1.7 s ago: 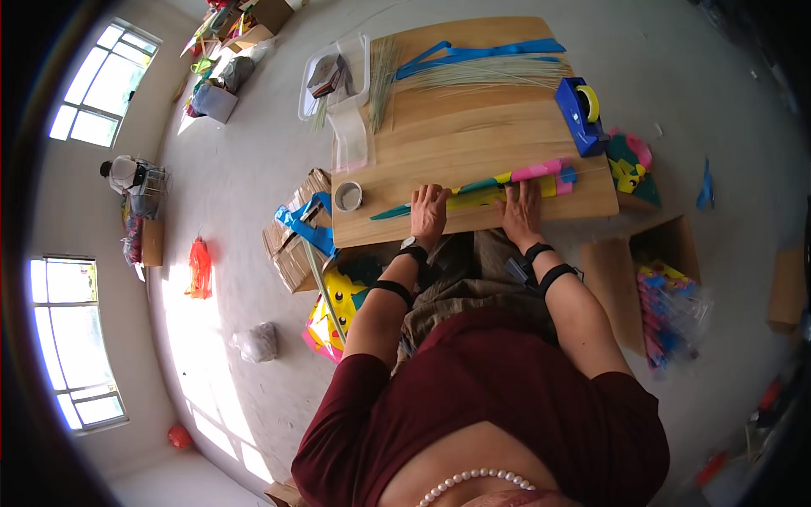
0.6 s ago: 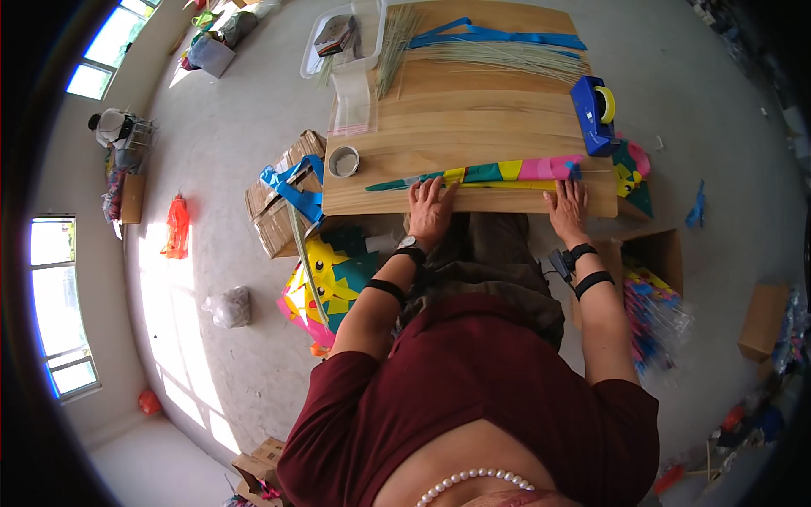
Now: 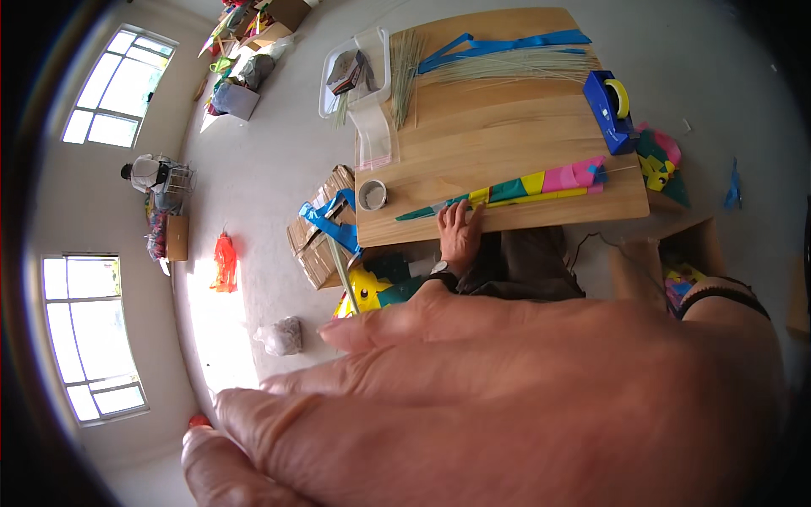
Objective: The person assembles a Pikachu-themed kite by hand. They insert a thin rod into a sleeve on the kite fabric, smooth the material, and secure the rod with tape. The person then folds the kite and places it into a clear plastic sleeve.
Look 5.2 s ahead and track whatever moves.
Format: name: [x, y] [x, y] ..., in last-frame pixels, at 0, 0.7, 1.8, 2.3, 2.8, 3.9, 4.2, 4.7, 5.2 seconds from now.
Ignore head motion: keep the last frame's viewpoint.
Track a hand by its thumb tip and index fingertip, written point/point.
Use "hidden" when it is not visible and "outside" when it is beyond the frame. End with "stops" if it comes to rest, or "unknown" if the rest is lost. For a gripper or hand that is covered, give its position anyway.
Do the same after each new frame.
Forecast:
folded Pikachu kite: [513, 189] [514, 186] [512, 191] [516, 190] [520, 191] [518, 192] [522, 190] [517, 194] [486, 156]
left hand: [477, 224]/[481, 203] [480, 221]/[484, 200] [484, 207]/[483, 198] [482, 210]/[485, 205] [480, 218]/[483, 207] [479, 216]/[482, 208] [480, 217]/[482, 210] [470, 210]/[472, 204] [455, 201]/[447, 189]
right hand: outside/[323, 476] outside/[351, 490] [527, 198]/[522, 193] [519, 213]/[512, 192] [570, 223]/[580, 192] [505, 223]/[505, 188] [504, 222]/[503, 188] [510, 208]/[502, 190] [509, 170]/[501, 152]

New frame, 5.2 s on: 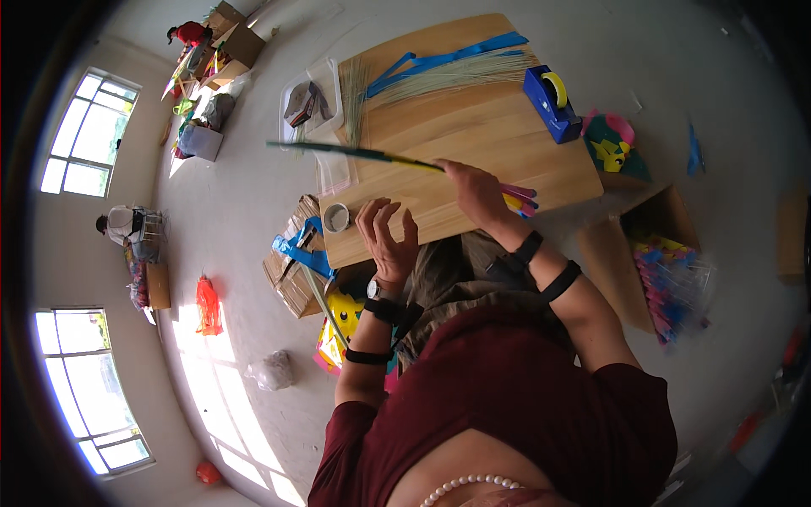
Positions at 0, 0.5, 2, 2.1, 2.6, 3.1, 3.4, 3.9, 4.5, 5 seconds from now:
folded Pikachu kite: [431, 166] [643, 159] [515, 154] [513, 156] [507, 166] [539, 185] [555, 209] [559, 235] [550, 238] [550, 240]
clear plastic sleeve: [329, 157] [329, 157] [329, 157] [329, 145] [326, 141] [382, 137] [409, 172] stops
clear plastic sleeve: hidden hidden hidden hidden [319, 140] [374, 140] [401, 177] [403, 176] stops
left hand: [407, 212]/[397, 201] [416, 210]/[405, 194] [364, 178]/[359, 170] [361, 182]/[358, 177] [357, 169]/[356, 169] [441, 170]/[441, 165] [482, 198]/[476, 193] [479, 228]/[466, 209] [443, 225]/[445, 219] [462, 211]/[455, 203]
right hand: [454, 176]/[444, 160] [689, 130]/[685, 106] [531, 167]/[529, 169] [529, 172]/[528, 174] [525, 180]/[524, 181] [555, 204]/[554, 205] [574, 229]/[575, 226] [577, 257]/[576, 251] [569, 260]/[568, 253] [571, 263]/[571, 257]

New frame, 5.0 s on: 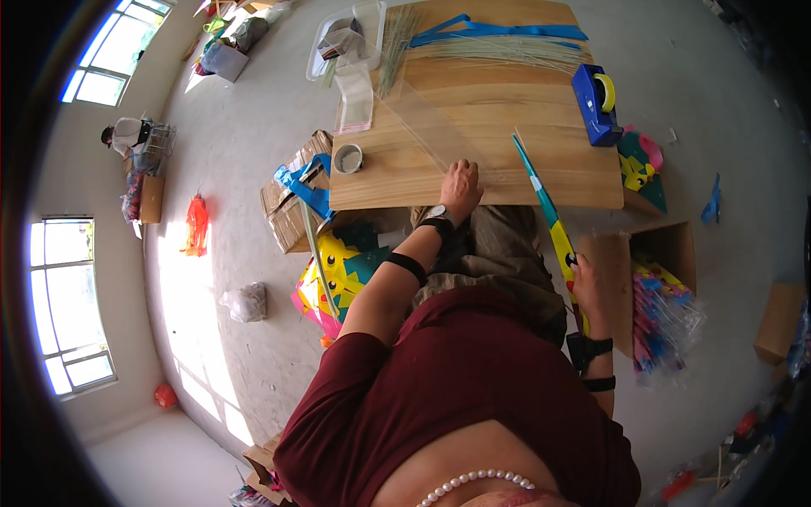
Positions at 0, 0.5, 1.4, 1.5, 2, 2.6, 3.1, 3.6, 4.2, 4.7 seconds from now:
folded Pikachu kite: [559, 236] [544, 255] [534, 214] [529, 206] [520, 180] [511, 163] [510, 135] stops
clear plastic sleeve: [431, 129] [437, 129] [468, 124] [477, 120] [484, 116] [484, 114] [495, 111] [493, 114] stops
left hand: [478, 183]/[473, 173] [475, 173]/[472, 172] [514, 193]/[516, 190] [526, 197]/[526, 193] [512, 175]/[492, 170] [507, 160]/[514, 163] [519, 165]/[528, 175] [520, 189]/[519, 164] [514, 177]/[517, 168] [521, 176]/[523, 166]
right hand: [573, 264]/[574, 258] [567, 280]/[568, 277] [549, 235]/[549, 229] [541, 214]/[542, 208] [528, 186]/[532, 184] [553, 241]/[552, 240] [543, 202]/[543, 206] [533, 204]/[535, 206] [534, 204]/[537, 208] [539, 211]/[537, 213]

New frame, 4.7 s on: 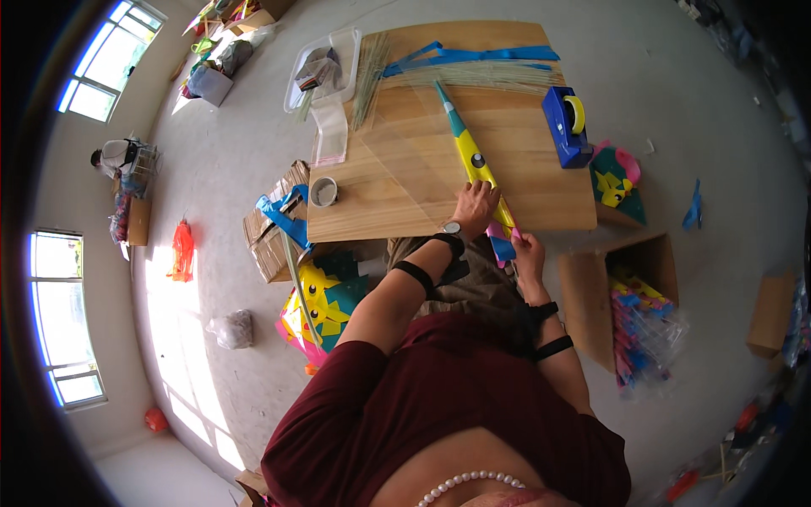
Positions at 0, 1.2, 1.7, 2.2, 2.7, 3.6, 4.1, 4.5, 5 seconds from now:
folded Pikachu kite: [476, 165] [454, 146] [447, 122] [443, 126] stops
clear plastic sleeve: [466, 147] [448, 139] [447, 127] [446, 131] stops
left hand: [492, 203]/[494, 193] [496, 220]/[499, 210] [493, 231]/[496, 215] [493, 231]/[495, 220] [484, 229]/[489, 219] [480, 233]/[481, 228] [477, 231]/[477, 224] [474, 227]/[478, 202] [473, 240]/[472, 207]
right hand: [512, 236]/[511, 238] [504, 260]/[500, 254] [492, 228]/[494, 224] [491, 234]/[500, 211] [485, 238]/[491, 211] [480, 241]/[488, 206] [481, 235]/[492, 199] [488, 211]/[498, 204] [487, 209]/[495, 213]

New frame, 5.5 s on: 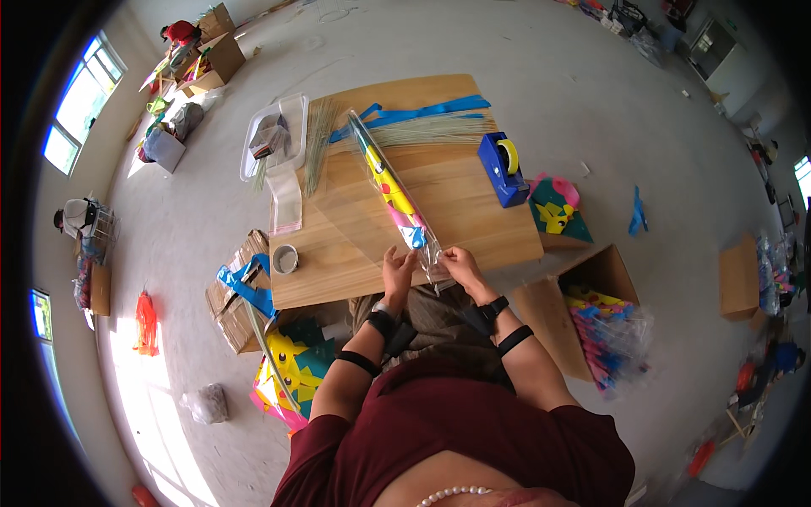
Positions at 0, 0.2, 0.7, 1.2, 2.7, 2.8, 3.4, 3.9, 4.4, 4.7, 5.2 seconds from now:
left hand: [412, 251]/[395, 245] [408, 239]/[406, 241] [397, 239]/[409, 237] [395, 259]/[382, 246] [371, 320]/[366, 315] [357, 320]/[352, 315] [412, 303]/[414, 288] [417, 301]/[417, 296] [416, 295]/[414, 296] [415, 290]/[417, 292] [415, 285]/[416, 289]
right hand: [437, 254]/[439, 258] [441, 253]/[442, 256] [435, 259]/[434, 263] [431, 275]/[431, 276] [440, 278]/[439, 277] [440, 278]/[439, 278] [452, 282]/[445, 275] [446, 284]/[442, 282] [443, 280]/[445, 282] stops

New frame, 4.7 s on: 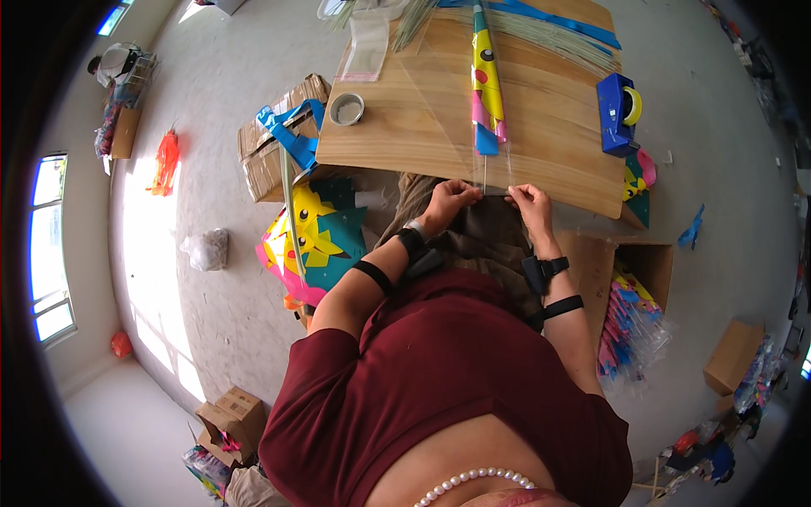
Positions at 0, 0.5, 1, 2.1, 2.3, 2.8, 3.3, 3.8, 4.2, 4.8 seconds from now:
folded Pikachu kite: [485, 74] [484, 73] [482, 72] [485, 76] [489, 80] [492, 103] [570, 135] [725, 339] [654, 311] [630, 280]
clear plastic sleeve: [487, 89] [485, 87] [483, 84] [486, 88] [489, 92] [494, 118] [576, 152] [724, 354] [659, 320] [634, 287]
left hand: [476, 190]/[476, 193] [476, 185]/[476, 190] [472, 186]/[469, 191] [477, 185]/[474, 192] [478, 188]/[478, 195] [489, 153]/[500, 157] [593, 229]/[593, 233] [531, 209]/[533, 205] [471, 185]/[476, 180] [430, 178]/[435, 175]
right hand: [510, 187]/[509, 190] [510, 185]/[510, 190] [504, 186]/[508, 185] [494, 179]/[495, 185] [505, 183]/[499, 190] [532, 213]/[517, 223] [598, 253]/[580, 235] [718, 430]/[705, 414] [684, 362]/[672, 361] [659, 278]/[657, 279]

